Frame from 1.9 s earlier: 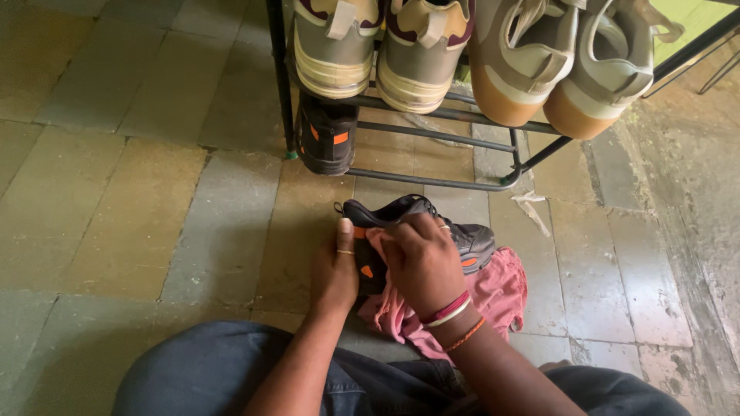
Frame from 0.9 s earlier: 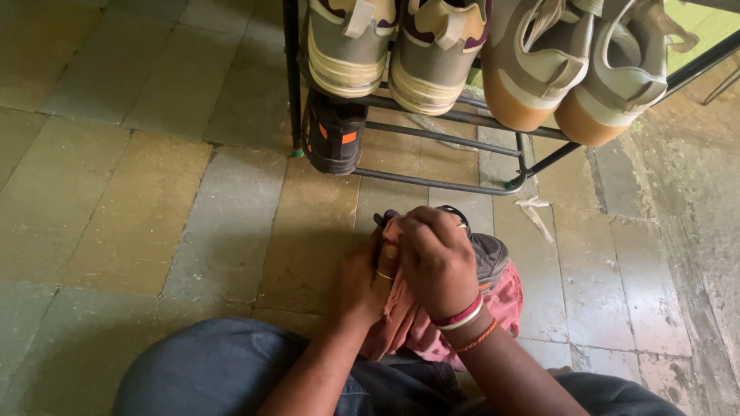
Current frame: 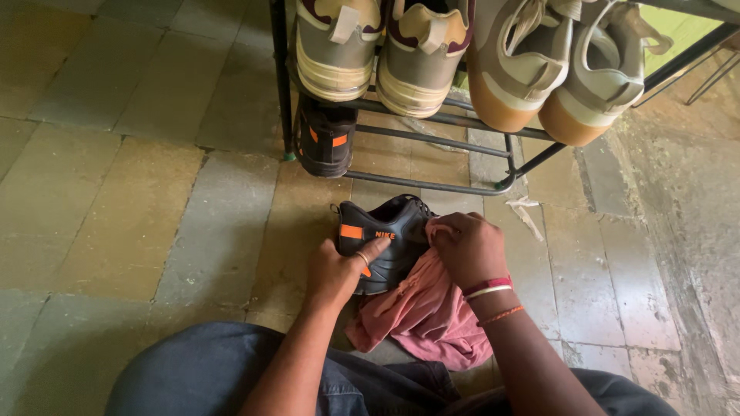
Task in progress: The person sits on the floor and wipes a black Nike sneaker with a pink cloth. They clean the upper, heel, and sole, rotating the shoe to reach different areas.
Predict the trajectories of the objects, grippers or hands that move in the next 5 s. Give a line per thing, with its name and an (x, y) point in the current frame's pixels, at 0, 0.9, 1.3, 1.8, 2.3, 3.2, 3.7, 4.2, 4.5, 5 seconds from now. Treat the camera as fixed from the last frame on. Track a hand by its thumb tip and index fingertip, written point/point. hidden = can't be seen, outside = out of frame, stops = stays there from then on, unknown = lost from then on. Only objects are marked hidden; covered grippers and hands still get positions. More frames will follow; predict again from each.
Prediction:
black Nike sneaker: (402, 243) (402, 245) (400, 243) (391, 236) (391, 236) (422, 236) (440, 233) (473, 233) (461, 239) (510, 261)
pink cloth: (425, 310) (426, 313) (437, 311) (439, 310) (431, 309) (424, 316) (410, 305) (404, 301) (386, 276) (418, 298)
left hand: (385, 240)/(371, 244) (382, 257)/(373, 246) (371, 242)/(354, 235) (361, 233)/(348, 233) (358, 232)/(346, 232) (375, 262)/(373, 221) (310, 221)/(324, 225) (350, 269)/(333, 259) (343, 241)/(348, 221) (521, 305)/(519, 245)
right hand: (439, 231)/(437, 222) (448, 233)/(442, 229) (465, 230)/(468, 227) (410, 240)/(405, 234) (448, 228)/(445, 227) (398, 235)/(406, 190) (465, 195)/(459, 201) (556, 182)/(527, 194) (514, 194)/(504, 203) (547, 230)/(522, 246)

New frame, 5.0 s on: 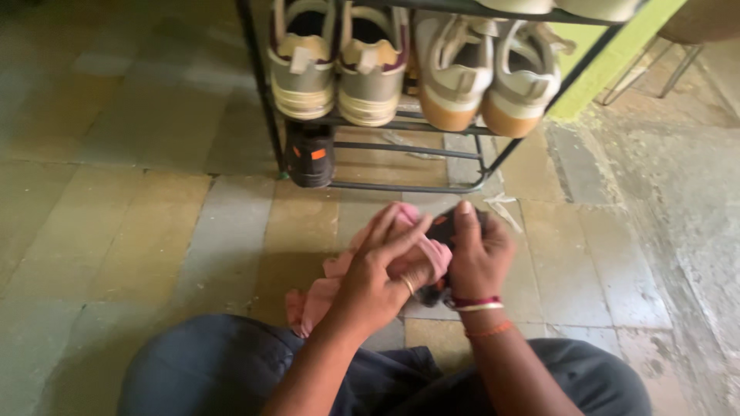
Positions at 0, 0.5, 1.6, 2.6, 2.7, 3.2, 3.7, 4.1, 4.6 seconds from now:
black Nike sneaker: (442, 237) (442, 249) (463, 223) (456, 223) (455, 225) (449, 226) (447, 224) (424, 227) (409, 243)
pink cloth: (353, 263) (405, 270) (436, 233) (421, 225) (416, 230) (415, 246) (408, 246) (383, 258) (353, 294)
left hand: (437, 266)/(428, 217) (419, 208)/(415, 201) (479, 212)/(451, 159) (467, 183)/(421, 157) (458, 167)/(419, 144) (460, 235)/(435, 164) (439, 189)/(422, 172) (383, 193)/(380, 197) (283, 238)/(299, 230)
right hand: (467, 207)/(451, 224) (488, 205)/(470, 219) (475, 174)/(473, 171) (461, 174)/(458, 169) (464, 169)/(458, 168) (451, 188)/(450, 192) (452, 188)/(445, 183) (433, 204)/(428, 199) (477, 202)/(440, 204)

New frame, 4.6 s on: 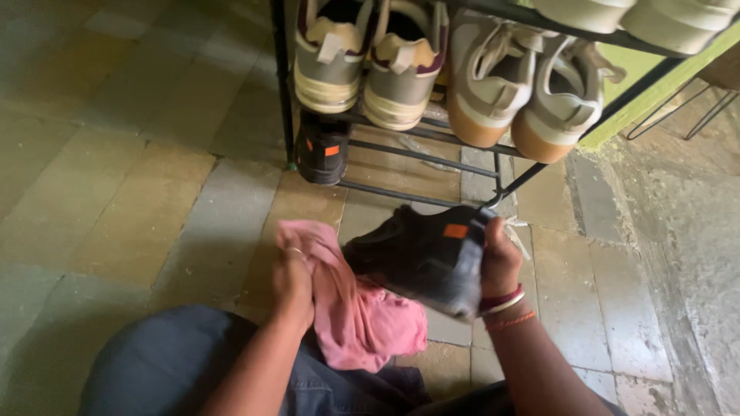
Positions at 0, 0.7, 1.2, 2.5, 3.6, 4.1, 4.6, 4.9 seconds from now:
black Nike sneaker: (422, 257) (405, 282) (392, 283) (407, 265) (407, 272) (411, 284) (417, 286) (399, 273)
pink cloth: (353, 300) (339, 296) (336, 300) (334, 271) (330, 240) (338, 235) (342, 237) (330, 240)
left hand: (287, 233)/(304, 226) (339, 228)/(331, 212) (337, 244)/(333, 235) (340, 293)/(320, 282) (369, 265)/(368, 225) (376, 257)/(395, 234) (391, 284)/(395, 254) (351, 253)/(353, 228)
right hand: (501, 223)/(460, 219) (450, 234)/(466, 225) (419, 317)/(428, 279) (436, 257)/(440, 253) (423, 263)/(424, 259) (411, 258)/(416, 253) (417, 262)/(422, 255) (416, 262)/(422, 256)

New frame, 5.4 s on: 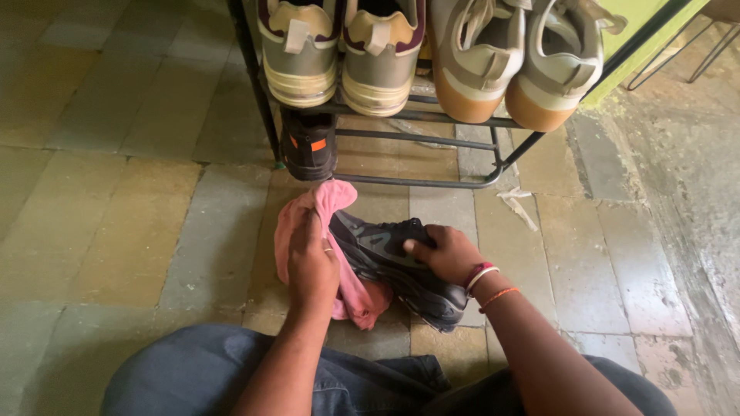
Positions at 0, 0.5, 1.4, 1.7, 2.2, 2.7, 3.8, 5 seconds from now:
black Nike sneaker: (391, 260) (410, 264) (387, 258) (387, 259) (394, 252) (398, 255) (369, 243) (365, 241)
pink cloth: (330, 252) (336, 235) (336, 256) (332, 256) (337, 266) (331, 279) (416, 318) (428, 308)
left hand: (322, 236)/(318, 205) (383, 274)/(373, 250) (317, 212)/(307, 202) (313, 209)/(311, 200) (308, 217)/(317, 212) (301, 222)/(303, 216) (378, 281)/(346, 227) (311, 274)/(291, 214)
right hand: (409, 247)/(428, 248) (412, 237)/(429, 239) (398, 257)/(410, 247) (401, 243)/(415, 241) (408, 239)/(418, 230) (416, 243)/(428, 225) (441, 246)/(437, 240) (490, 242)/(484, 238)

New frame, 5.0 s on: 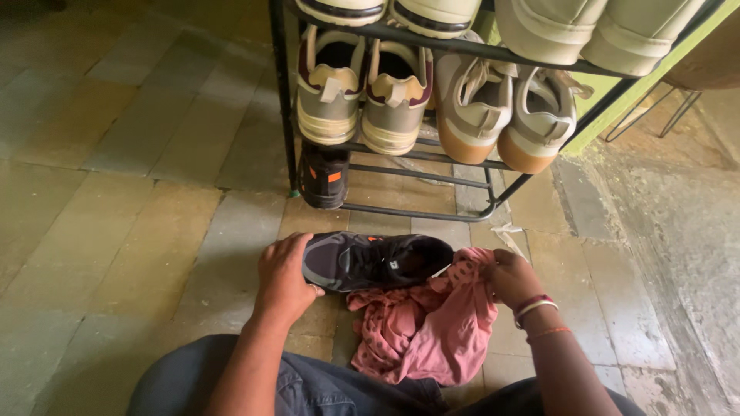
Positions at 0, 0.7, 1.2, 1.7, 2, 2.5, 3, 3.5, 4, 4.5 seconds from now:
black Nike sneaker: (372, 261) (380, 264) (378, 266) (307, 229) (284, 232) (280, 233) (301, 221) (355, 258) (366, 242) (366, 244)
pink cloth: (428, 324) (422, 340) (422, 340) (422, 340) (422, 340) (422, 340) (422, 340) (405, 330) stops
left hand: (322, 289)/(309, 234) (311, 280)/(317, 231) (314, 284)/(318, 231) (293, 283)/(298, 233) (302, 250)/(316, 219) (285, 228)/(324, 214) (314, 261)/(314, 216) (355, 286)/(351, 227) (344, 277)/(327, 220) (342, 276)/(311, 217)
right hand: (485, 269)/(480, 265) (470, 304)/(473, 300) (439, 289)/(436, 280) (425, 269)/(412, 272) (399, 295)/(389, 308) (392, 307)/(385, 315) (398, 293)/(393, 289) (412, 300)/(421, 290) (413, 318)/(424, 315) (412, 318)/(422, 313)

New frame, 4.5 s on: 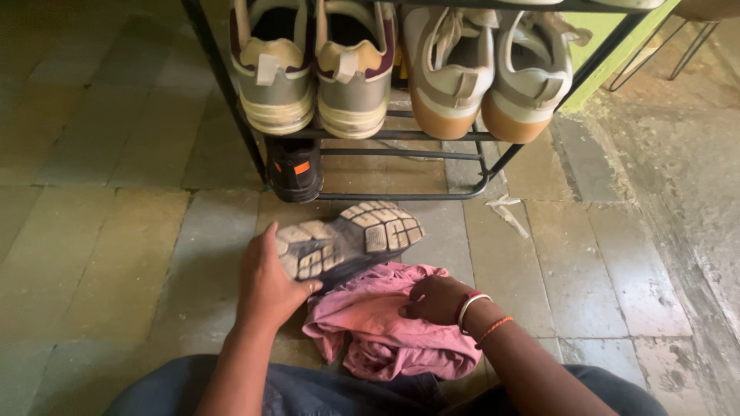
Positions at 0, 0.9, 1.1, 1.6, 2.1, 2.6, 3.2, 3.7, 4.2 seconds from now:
black Nike sneaker: (342, 243) (348, 245) (360, 244) (367, 235) (366, 251) (374, 263) (375, 223) (370, 222) (376, 229)
left hand: (319, 281)/(276, 220) (326, 270)/(296, 244) (332, 280)/(308, 243) (312, 275)/(297, 233) (295, 288)/(308, 262) (291, 258)/(301, 254) (229, 258)/(237, 245) (213, 243)/(258, 241) (218, 240)/(264, 238)
right hand: (404, 313)/(416, 305) (437, 247)/(435, 257) (458, 228)/(452, 248) (488, 218)/(455, 237) (480, 217)/(442, 245) (475, 206)/(443, 230) (471, 220)/(439, 214) (476, 228)/(447, 215) (471, 223)/(447, 224)

